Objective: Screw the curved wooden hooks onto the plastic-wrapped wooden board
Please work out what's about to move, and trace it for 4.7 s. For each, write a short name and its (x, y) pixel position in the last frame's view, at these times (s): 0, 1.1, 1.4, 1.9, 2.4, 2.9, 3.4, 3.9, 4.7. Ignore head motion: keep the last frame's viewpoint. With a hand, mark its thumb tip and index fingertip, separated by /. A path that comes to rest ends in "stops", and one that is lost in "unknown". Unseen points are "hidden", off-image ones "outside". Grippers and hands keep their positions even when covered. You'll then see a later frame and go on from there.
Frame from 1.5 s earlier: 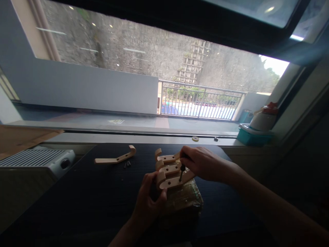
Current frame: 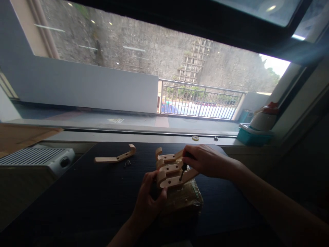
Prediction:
right hand: (184, 158)/(185, 161) (182, 159)/(185, 161) (183, 159)/(185, 162) (184, 161)/(185, 162) (180, 157)/(184, 160) (185, 159)/(184, 160) (183, 160)/(187, 161) (180, 155)/(184, 160) (188, 158)/(192, 162)

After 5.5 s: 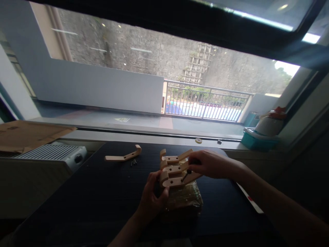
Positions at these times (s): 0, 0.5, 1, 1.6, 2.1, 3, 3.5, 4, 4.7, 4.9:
small black-handled screwdriver: (190, 171) (195, 168) (191, 167) (185, 171) (180, 175) (183, 175) (182, 169) (184, 171) stops
left hand: (166, 186)/(165, 173) (165, 188)/(165, 174) (164, 192)/(165, 175) (165, 192)/(165, 176) (165, 190)/(165, 175) (165, 189)/(165, 175) stops
right hand: (189, 165)/(191, 167) (198, 170)/(196, 173) (194, 167)/(192, 172) unknown

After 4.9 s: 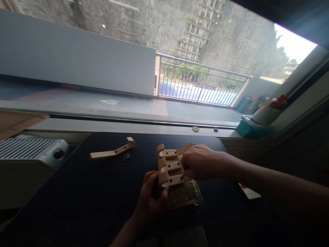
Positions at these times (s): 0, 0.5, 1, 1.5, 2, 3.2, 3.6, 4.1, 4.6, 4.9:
small black-handled screwdriver: (185, 174) (183, 178) (186, 174) (186, 172) (186, 177) (186, 173) (187, 171) (187, 167) (218, 152) (212, 170)
right hand: (189, 172)/(190, 171) (189, 175)/(190, 179) (190, 173)/(190, 172) (189, 169)/(191, 169) (190, 175)/(192, 179) (190, 172)/(195, 174) (191, 172)/(189, 172) (184, 164)/(191, 166) (210, 154)/(207, 153) (201, 172)/(198, 171)

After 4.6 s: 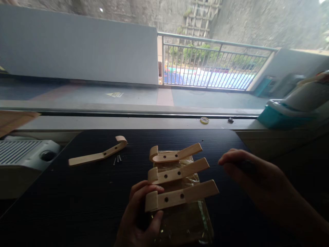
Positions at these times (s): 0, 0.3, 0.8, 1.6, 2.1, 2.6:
small black-handled screwdriver: (242, 166) (229, 189) (229, 197) (239, 186) (210, 183) (194, 183)
right hand: (227, 167)/(221, 164) (211, 191)/(206, 187) (211, 197)/(205, 187) (223, 187)/(219, 175) (191, 177)/(200, 200) (180, 169)/(190, 187)

